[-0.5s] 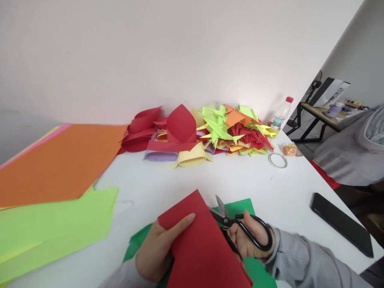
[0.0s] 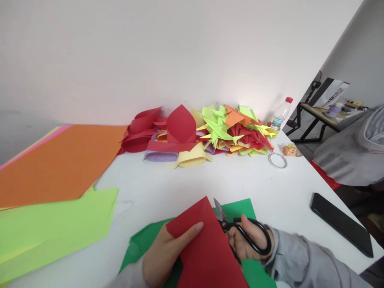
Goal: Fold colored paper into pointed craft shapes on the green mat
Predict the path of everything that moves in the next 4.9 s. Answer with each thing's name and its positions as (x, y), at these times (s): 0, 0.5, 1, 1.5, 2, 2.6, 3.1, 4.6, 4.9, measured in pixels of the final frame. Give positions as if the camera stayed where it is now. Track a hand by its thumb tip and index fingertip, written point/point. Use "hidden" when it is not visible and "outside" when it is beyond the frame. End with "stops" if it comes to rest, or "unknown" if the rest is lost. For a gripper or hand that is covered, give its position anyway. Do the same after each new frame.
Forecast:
pointed red paper sheet: (205, 247) (203, 246) (201, 250) (206, 249) (206, 249) (204, 250) (203, 251) (206, 257) (206, 258)
left hand: (206, 221)/(205, 219) (203, 219)/(203, 216) (199, 215)/(200, 221) (204, 217)/(204, 223) (205, 218)/(205, 225) (204, 217)/(203, 225) (204, 217)/(204, 224) (206, 222)/(206, 231) (206, 221)/(207, 231)
right hand: (237, 209)/(212, 243) (241, 207)/(224, 244) (239, 207)/(218, 256) (236, 211)/(227, 240) (237, 212)/(226, 240) (235, 209)/(228, 236) (234, 210)/(209, 253) (230, 217)/(226, 242) (229, 217)/(225, 243)

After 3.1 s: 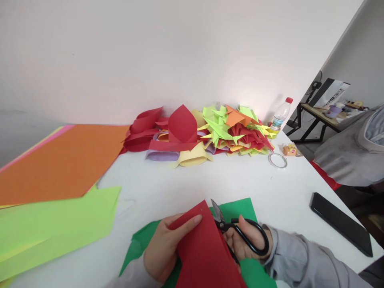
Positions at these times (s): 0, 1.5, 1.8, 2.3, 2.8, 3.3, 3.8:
black-handled scissors: (232, 227) (232, 229) (231, 230) (231, 231) (231, 231) (234, 230) (246, 197)
pointed red paper sheet: (204, 249) (207, 254) (206, 255) (206, 256) (206, 255) (205, 255) (187, 193)
left hand: (205, 215)/(205, 222) (207, 220)/(207, 230) (207, 220)/(208, 230) (207, 219)/(206, 230) (207, 218)/(207, 230) (201, 213)/(202, 220) (145, 225)/(149, 214)
right hand: (234, 209)/(209, 251) (230, 216)/(226, 240) (229, 216)/(225, 242) (232, 221)/(225, 247) (238, 217)/(223, 246) (236, 209)/(226, 252) (247, 202)/(236, 210)

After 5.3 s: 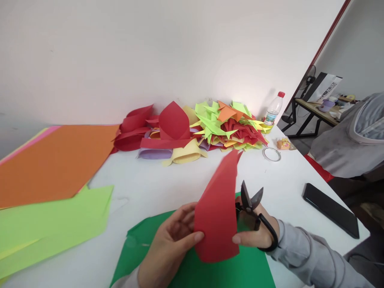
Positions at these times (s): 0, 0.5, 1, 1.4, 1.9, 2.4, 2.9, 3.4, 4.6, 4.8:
black-handled scissors: (249, 210) (233, 214) (231, 222) stops
pointed red paper sheet: (218, 212) (192, 216) (158, 199) (155, 200) (158, 198) (158, 199) stops
left hand: (205, 231)/(206, 208) (208, 221)/(207, 207) (176, 198)/(178, 188) (173, 197)/(174, 185) (192, 207)/(186, 194) (193, 206)/(181, 194) (192, 208)/(184, 195) (193, 210)/(184, 193) (192, 209)/(185, 195) (191, 210)/(183, 202)
right hand: (233, 242)/(228, 227) (220, 234)/(221, 215) (236, 204)/(224, 247) (235, 204)/(222, 252) (232, 204)/(221, 251) (232, 208)/(218, 246) (234, 204)/(217, 245) (239, 200)/(219, 246) (240, 204)/(222, 244) (239, 205)/(222, 246)

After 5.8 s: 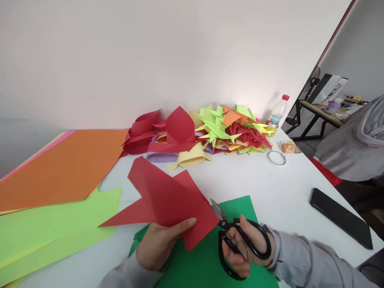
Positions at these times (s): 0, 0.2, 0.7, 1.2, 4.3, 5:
black-handled scissors: (232, 230) (232, 231) (235, 223) (239, 211) (253, 193) (249, 192)
pointed red paper sheet: (169, 205) (170, 206) (166, 202) (167, 200) (208, 184) (201, 187)
left hand: (198, 215)/(191, 203) (199, 216)/(192, 204) (193, 214)/(187, 202) (195, 214)/(189, 201) (175, 221)/(170, 210) (230, 203)/(230, 201)
right hand: (241, 212)/(225, 257) (241, 212)/(224, 255) (248, 205)/(230, 241) (242, 211)/(231, 228) (238, 205)/(242, 197) (234, 210)/(238, 200)

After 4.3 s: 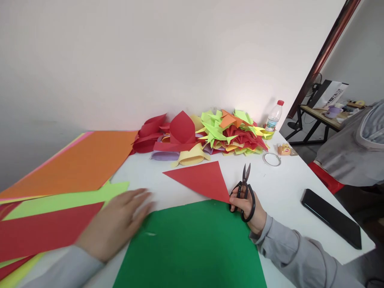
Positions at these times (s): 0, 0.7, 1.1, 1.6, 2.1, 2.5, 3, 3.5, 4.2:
black-handled scissors: (244, 190) (240, 188) (234, 196) (228, 201) (228, 202) (228, 201) (228, 201) (228, 201) (233, 199)
pointed red paper sheet: (203, 179) (197, 181) (186, 181) (178, 178) stops
left hand: (172, 209)/(169, 201) (221, 196)/(222, 194) (218, 192)/(215, 191) (209, 187)/(208, 188) (209, 187)/(209, 186) (209, 188)/(208, 185) (209, 188)/(208, 184) (210, 189)/(208, 186) (210, 186)/(207, 188)
right hand: (229, 199)/(234, 193) (225, 203)/(230, 196) (221, 206)/(229, 202) (221, 212)/(232, 205) (218, 213)/(233, 209) (217, 214)/(233, 211) (218, 214)/(234, 211) (218, 211)/(233, 211) (224, 202)/(236, 209)

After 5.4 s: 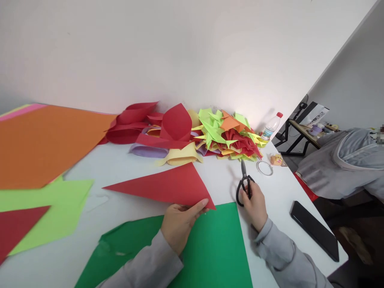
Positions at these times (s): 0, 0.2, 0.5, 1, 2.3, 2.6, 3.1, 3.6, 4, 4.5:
black-handled scissors: (245, 181) (258, 174) (262, 173) (266, 172) stops
pointed red paper sheet: (171, 186) (172, 186) (174, 186) (198, 195) (229, 193) (232, 192) (232, 196) (232, 228) (232, 237) (223, 239)
left hand: (211, 199)/(206, 199) (211, 199)/(205, 199) (212, 201)/(206, 201) (222, 223)/(220, 218) (234, 251)/(227, 245) (231, 241)/(233, 228) (233, 255)/(235, 221) (212, 202)/(205, 184) (213, 204)/(209, 204) (212, 210)/(212, 196)
right hand: (243, 190)/(243, 188) (255, 181)/(256, 180) (264, 180)/(264, 175) (254, 181)/(251, 179) (257, 179)/(255, 186) (259, 178)/(256, 185) (252, 181)/(248, 183) (238, 214)/(247, 220) (238, 212)/(241, 223) (234, 215)/(236, 221)

